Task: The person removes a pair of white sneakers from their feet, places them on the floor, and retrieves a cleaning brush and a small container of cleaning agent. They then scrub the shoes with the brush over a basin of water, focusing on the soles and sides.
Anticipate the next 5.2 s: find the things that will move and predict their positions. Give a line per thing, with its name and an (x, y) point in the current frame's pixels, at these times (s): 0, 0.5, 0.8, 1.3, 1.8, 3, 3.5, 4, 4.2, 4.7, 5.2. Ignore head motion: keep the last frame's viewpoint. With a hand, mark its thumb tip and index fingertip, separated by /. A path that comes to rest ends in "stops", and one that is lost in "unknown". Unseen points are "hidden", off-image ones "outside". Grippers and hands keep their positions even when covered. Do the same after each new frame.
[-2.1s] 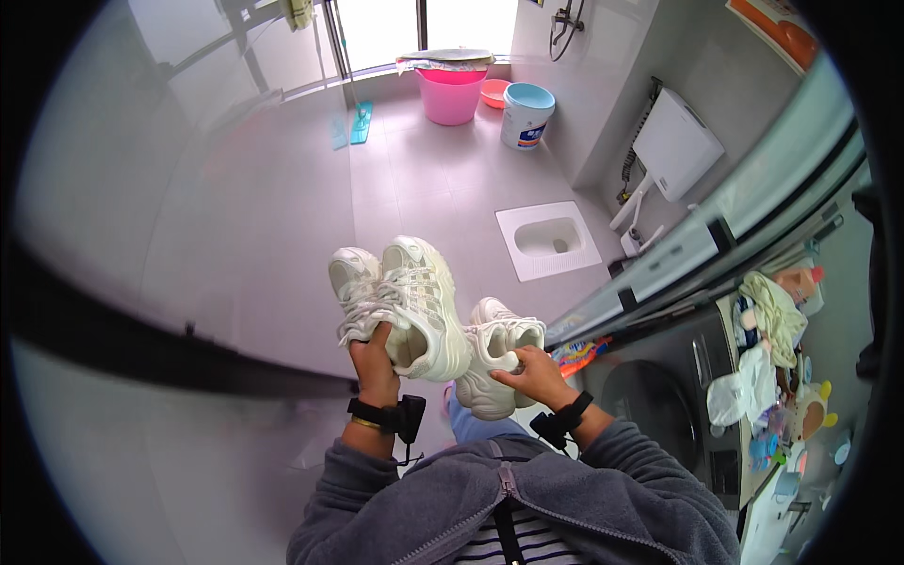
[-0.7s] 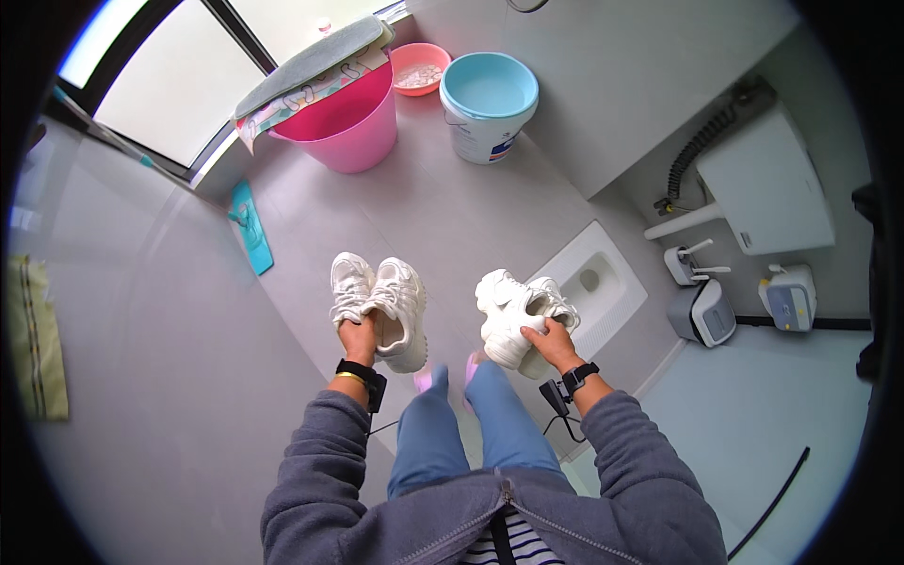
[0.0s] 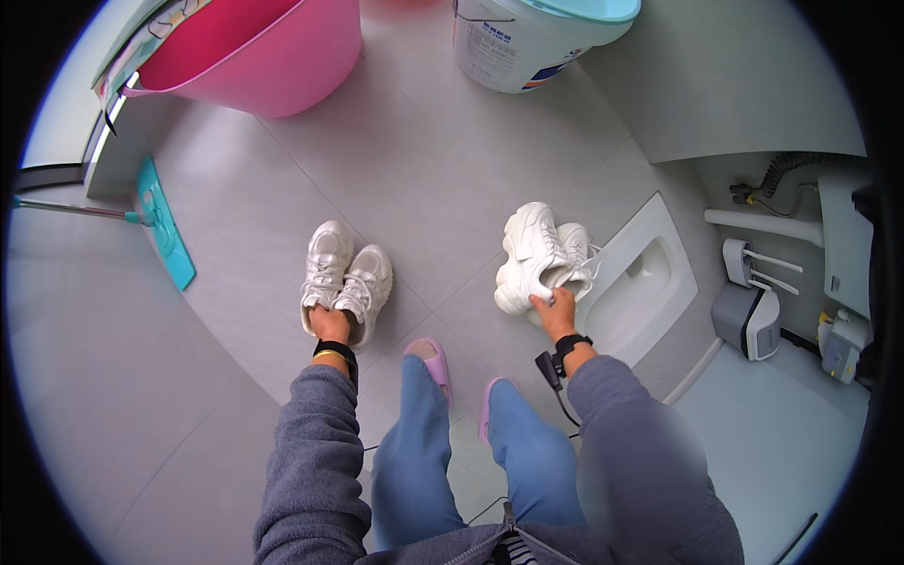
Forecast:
pair of off-white sneakers: (346, 282) (327, 285) stops
left hand: (332, 305)/(326, 298) (360, 303)/(322, 290) (224, 280)/(187, 263) unknown
right hand: (528, 299)/(546, 296) (499, 312)/(504, 308) (512, 231)/(516, 213) unknown

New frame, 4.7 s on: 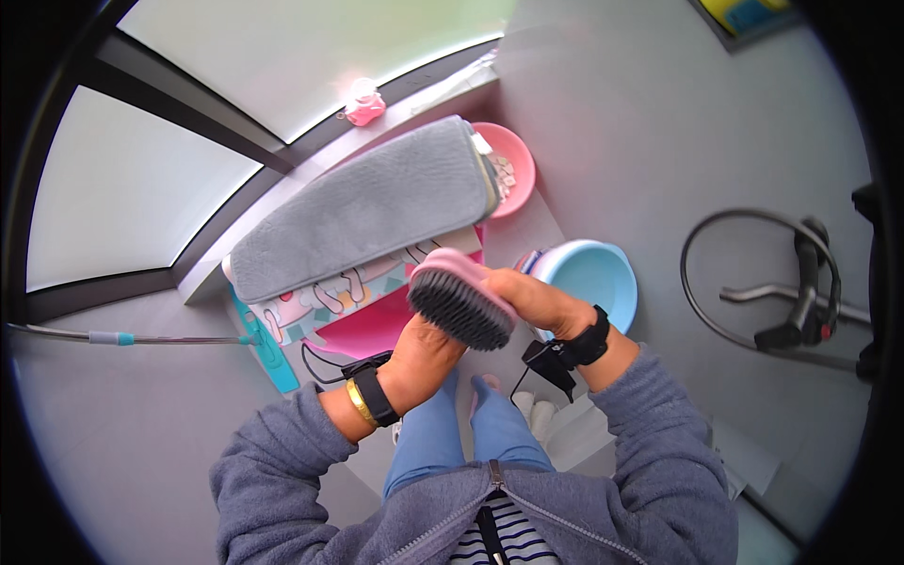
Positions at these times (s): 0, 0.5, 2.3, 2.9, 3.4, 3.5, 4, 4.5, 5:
pink scrub brush: (462, 299) (590, 434) (500, 341) stops
stack of grey and patterned mats: (364, 222) (364, 222) (364, 222) (354, 238) (333, 275) (327, 257) (353, 255) (362, 227) (367, 237)
left hand: (453, 341)/(483, 308) (539, 452)/(572, 430) (387, 345)/(373, 331) (327, 280)/(333, 271) (310, 297)/(313, 287) (308, 288)/(312, 278) (322, 284)/(326, 276) (328, 270)/(335, 263) (386, 311)/(404, 308)
right hand: (478, 282)/(446, 286) (608, 418)/(566, 391) (501, 313)/(501, 295) (478, 200)/(497, 189) (491, 197)/(509, 174) (492, 188)/(510, 165) (494, 184)/(510, 160) (490, 187)/(517, 173) (535, 338)/(532, 326)

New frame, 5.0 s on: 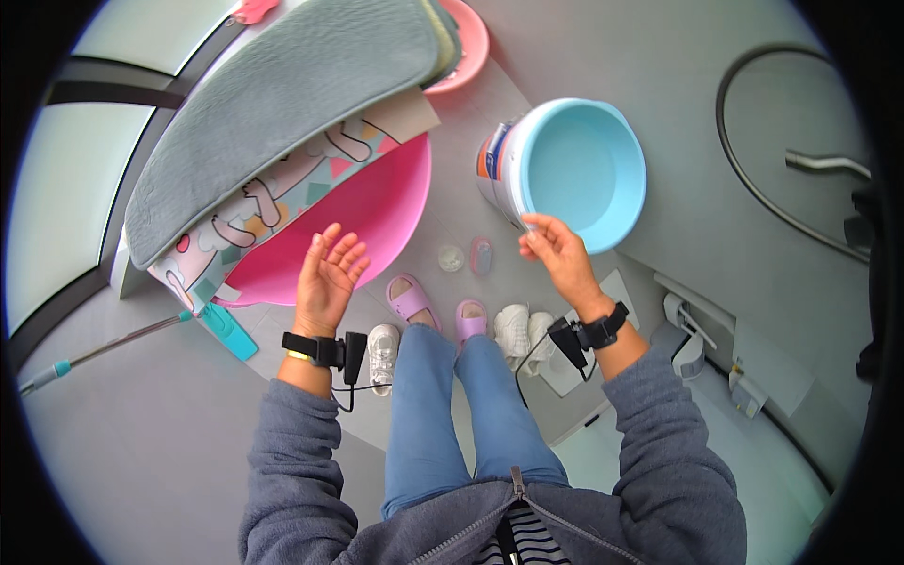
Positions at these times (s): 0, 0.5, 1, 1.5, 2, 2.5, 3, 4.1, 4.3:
light blue basin: (582, 175) (582, 175) (582, 175) (586, 172) (592, 180) (633, 237) (597, 380) (460, 335) (470, 345)
left hand: (313, 236)/(340, 227) (369, 334)/(367, 327) (401, 393)/(395, 392) (389, 381)/(388, 380) (375, 385)/(373, 383) (367, 382)/(365, 379) (388, 427)/(385, 422) (426, 343)/(425, 338) (421, 321)/(416, 309)
right hand: (530, 237)/(523, 221) (523, 311)/(519, 300) (485, 284)/(484, 278) (602, 222)/(598, 235) (617, 235)/(615, 232) (643, 295)/(638, 286) (617, 399)/(615, 385) (488, 346)/(492, 339) (495, 341)/(504, 325)

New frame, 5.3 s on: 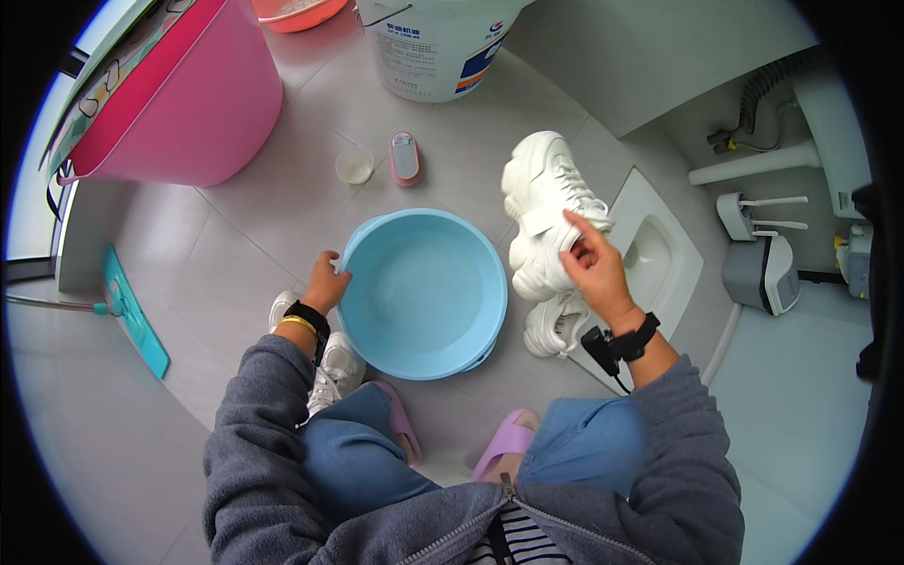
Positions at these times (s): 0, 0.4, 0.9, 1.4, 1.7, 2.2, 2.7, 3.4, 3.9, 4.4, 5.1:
chunky white sneaker: (551, 212) (487, 228) (462, 239) (432, 269) (427, 272) (416, 285) (417, 287) (413, 273) (418, 280) (419, 287) (369, 236)
chunky white sneaker: (554, 325) (554, 325) (554, 325) (554, 325) (554, 325) (554, 325) (554, 325) (554, 325) (554, 325) (554, 325) (566, 241)
left hand: (347, 273)/(335, 257) (474, 235)/(458, 208) (521, 244)/(512, 234) (432, 282)/(412, 256) (398, 272)/(396, 261) (399, 318)/(383, 302) (409, 327)/(387, 329) (392, 304)/(387, 278) (386, 298)/(388, 264) (385, 282)/(389, 256) (301, 252)/(319, 220)
right hand: (563, 257)/(562, 216) (493, 289)/(475, 273) (467, 315)/(450, 299) (439, 338)/(419, 325) (436, 341)/(418, 330) (417, 339)/(400, 326) (408, 353)/(402, 343) (579, 265)/(570, 256) (583, 271)/(576, 262) (576, 310)/(582, 260) (598, 249)/(590, 212)

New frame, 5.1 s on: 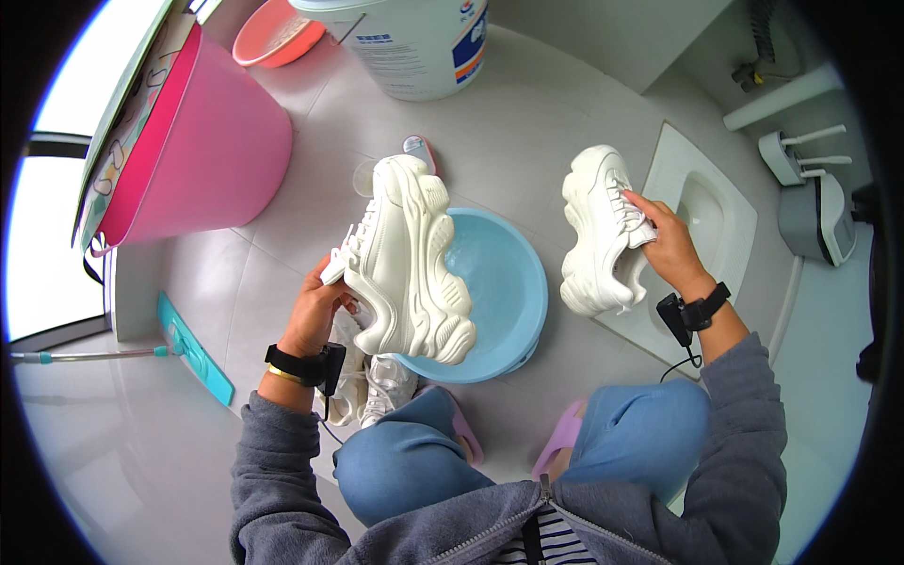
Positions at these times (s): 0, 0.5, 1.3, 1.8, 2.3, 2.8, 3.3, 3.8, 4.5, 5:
chunky white sneaker: (403, 261) (309, 251) (333, 265) (326, 266) stops
chunky white sneaker: (603, 232) (483, 305) (481, 298) (481, 297) (468, 294) (473, 292) (473, 300) (473, 299) (471, 301) (481, 301)
left hand: (344, 284)/(356, 250) (267, 273)/(270, 266) (298, 280)/(291, 265) (328, 269)/(317, 248) (502, 362)/(511, 332) (481, 374)/(497, 335) (478, 365)/(487, 329) (463, 352)/(475, 328) (457, 332)/(456, 327) (462, 339)/(473, 328)
right hand: (640, 231)/(625, 194) (512, 296)/(482, 268) (521, 295)/(495, 271) (510, 259)/(508, 256) (512, 355)/(492, 352) (511, 352)/(501, 344) (496, 358)/(488, 345) (475, 358)/(470, 351) (489, 369)/(475, 348) (477, 368)/(471, 363)

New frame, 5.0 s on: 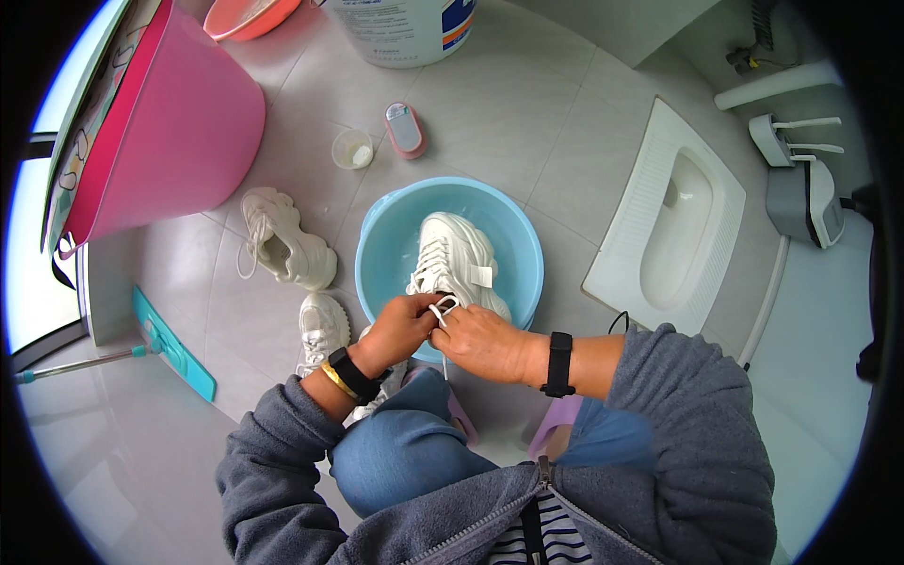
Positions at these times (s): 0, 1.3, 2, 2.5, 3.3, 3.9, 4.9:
chunky white sneaker: (456, 271) (448, 252) (452, 241) (387, 292) (385, 312) (441, 330) (443, 333)
pink scrub brush: (404, 130) (404, 130) (404, 130) (405, 127) (451, 244) (450, 254) (443, 233)
left hand: (436, 313)/(448, 301) (445, 317)/(464, 302) (469, 291)/(473, 255) (413, 323)/(390, 270) (420, 341)/(392, 292) (451, 359)/(453, 325) (442, 354)/(446, 315)
right hand: (454, 346)/(448, 339) (449, 293)/(425, 261) (440, 288)/(416, 262) (409, 153)/(411, 105) (475, 252)/(449, 209) (461, 258)/(444, 217) (449, 247)/(438, 200)

